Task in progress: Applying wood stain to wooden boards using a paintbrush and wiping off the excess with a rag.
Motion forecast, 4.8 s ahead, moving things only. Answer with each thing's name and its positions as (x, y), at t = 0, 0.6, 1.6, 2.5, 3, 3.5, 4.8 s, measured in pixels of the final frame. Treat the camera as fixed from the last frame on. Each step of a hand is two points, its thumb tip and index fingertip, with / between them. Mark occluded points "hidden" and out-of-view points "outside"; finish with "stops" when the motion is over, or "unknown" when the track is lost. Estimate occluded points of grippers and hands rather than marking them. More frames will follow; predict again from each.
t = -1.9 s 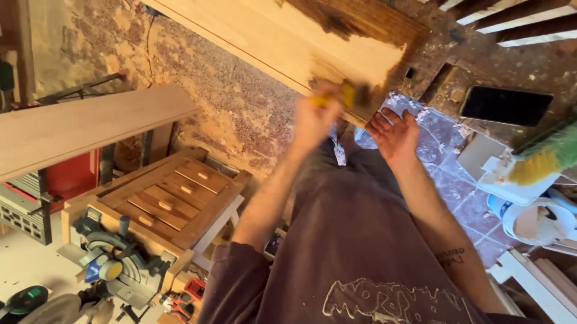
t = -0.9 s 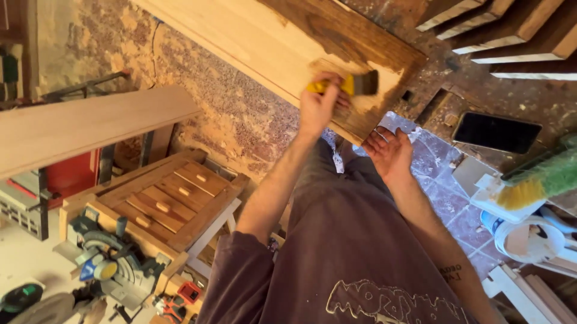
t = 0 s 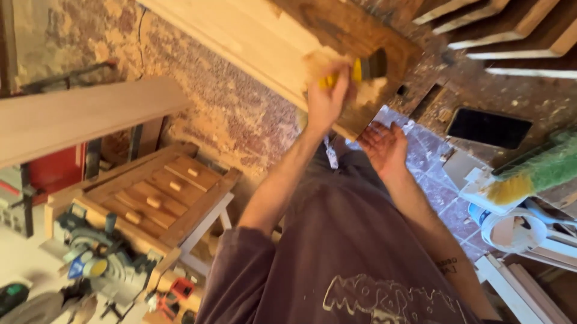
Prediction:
yellow-handled paintbrush: (353, 71) (324, 104) (292, 2) outside outside outside outside
left hand: (347, 75)/(347, 65) (318, 108)/(319, 102) (290, 10)/(293, 3) outside outside outside outside
right hand: (394, 122)/(374, 125) (393, 120)/(375, 124) (365, 114)/(365, 111) (359, 103)/(359, 101) (366, 104)/(367, 103) (302, 120)/(312, 98) (230, 40)/(237, 35)

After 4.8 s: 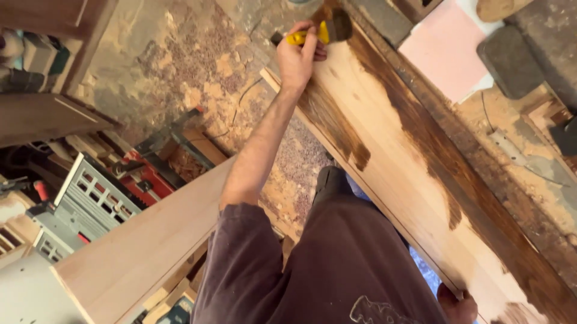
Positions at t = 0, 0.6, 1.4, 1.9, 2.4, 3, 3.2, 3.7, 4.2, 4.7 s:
yellow-handled paintbrush: (319, 32) (356, 72) (393, 96) (412, 136) (414, 196) (404, 178) (348, 149) (288, 96) (270, 76) (255, 81)
dark stained rag: outside outside outside outside outside (471, 194) (386, 105) (390, 101) (406, 124) (408, 134)
left hand: (312, 29)/(316, 28) (347, 69)/(356, 66) (389, 105)/(389, 88) (402, 133)/(402, 131) (406, 201)/(403, 200) (396, 180)/(394, 177) (333, 154)/(337, 150) (272, 98)/(276, 96) (254, 77)/(260, 78) (239, 83)/(244, 83)
right hand: (465, 286)/(469, 280) (459, 286)/(460, 278) (462, 285)/(466, 279) (525, 309)/(517, 313) outside (489, 208)/(490, 204) (404, 120)/(400, 111) (407, 111)/(404, 108) (406, 128)/(409, 124) (402, 133)/(403, 131)

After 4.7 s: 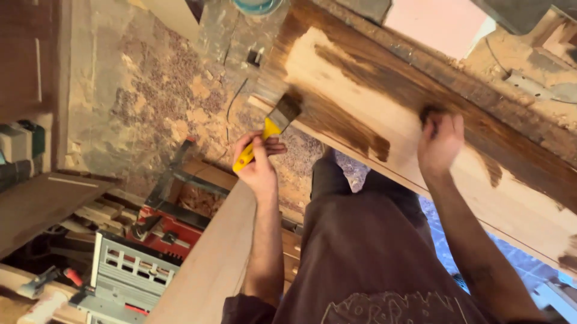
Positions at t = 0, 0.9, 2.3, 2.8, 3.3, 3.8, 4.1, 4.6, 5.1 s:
yellow-handled paintbrush: (270, 129) (323, 72) (256, 161) (277, 108) (304, 108) (319, 117) (349, 126) (520, 188) (525, 206)
dark stained rag: (431, 114) (451, 164) (315, 54) (324, 22) (550, 184) (491, 135) outside outside outside
left hand: (254, 136)/(259, 134) (317, 78)/(325, 73) (248, 172)/(248, 169) (274, 118)/(275, 111) (292, 112)/(293, 110) (311, 119)/(310, 118) (341, 130)/(344, 127) (514, 197)/(514, 191) (524, 210)/(521, 206)
right hand: (431, 121)/(431, 120) (454, 167)/(454, 162) (325, 56)/(323, 55) (334, 18)/(333, 22) (539, 187)/(546, 191) (489, 137)/(486, 136) outside outside outside

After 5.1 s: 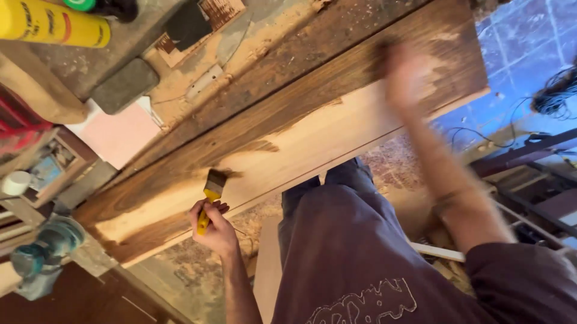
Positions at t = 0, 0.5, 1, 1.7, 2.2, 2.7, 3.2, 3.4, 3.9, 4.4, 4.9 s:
yellow-handled paintbrush: (211, 196) (207, 200) (203, 202) (200, 200) (193, 199) (146, 247) (127, 267) (125, 278) (143, 248) (149, 234) (164, 212)
dark stained rag: (386, 56) (443, 45) (451, 11) outside (259, 137) (194, 185) (227, 164) (158, 206) (162, 210) (304, 122) (429, 64)
left hand: (206, 205)/(207, 201) (202, 207)/(202, 203) (198, 209)/(198, 205) (196, 207)/(197, 204) (182, 209)/(186, 206) (140, 262)/(143, 256) (119, 281)/(121, 276) (115, 291)/(117, 286) (143, 257)/(140, 254) (142, 243)/(143, 240) (156, 219)/(157, 218)
right hand: (398, 59)/(394, 52) (451, 52)/(450, 42) (458, 27)/(456, 17) (463, 0)/outside (277, 139)/(280, 139) (237, 163)/(236, 163) (246, 157)/(241, 155) (187, 184)/(185, 187) (190, 195)/(191, 194) (313, 119)/(309, 122) (430, 66)/(428, 64)

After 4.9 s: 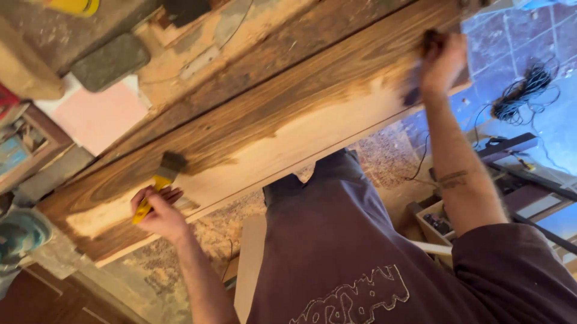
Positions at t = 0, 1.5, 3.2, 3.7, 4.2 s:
yellow-handled paintbrush: (160, 184) (242, 147) (141, 242) (154, 212) (132, 230)
dark stained rag: (433, 41) (373, 17) hidden (255, 160) (255, 160)
small can of dark wood stain: hidden hidden (259, 46) (201, 160) (207, 156)
left hand: (150, 191)/(153, 189) (232, 160)/(233, 154) (149, 254)/(138, 247) (160, 205)/(146, 206) (118, 235)/(125, 226)
right hand: (432, 45)/(430, 43) (383, 16)/(382, 3) (243, 82)/(255, 54) (172, 189)/(156, 172) (189, 189)/(164, 165)

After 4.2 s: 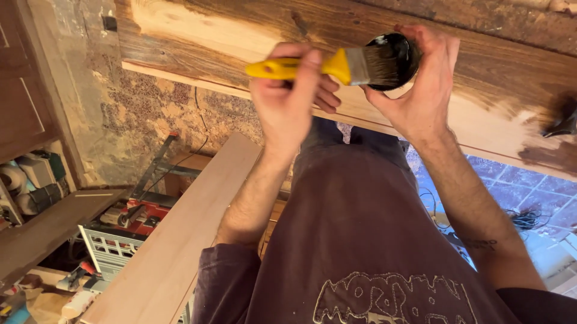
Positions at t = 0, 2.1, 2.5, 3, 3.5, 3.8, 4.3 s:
yellow-handled paintbrush: (332, 67) (272, 81) (211, 76) (149, 79) (188, 99) (229, 129) (288, 163)
dark stained rag: (563, 122) (563, 122) (533, 129) (511, 144) (507, 140) (524, 145) (548, 179)
left hand: (318, 59)/(323, 56) (266, 84)/(275, 82) (201, 77)/(213, 74) (139, 84)/(161, 86) (187, 108)/(200, 114) (225, 138)/(235, 134) (283, 169)/(293, 164)
right hand: (370, 77)/(407, 31) (564, 120)/outside (540, 128)/(542, 140) (513, 145)/(513, 150) (500, 146)/(506, 137) (520, 156)/(526, 145) (551, 193)/(551, 187)

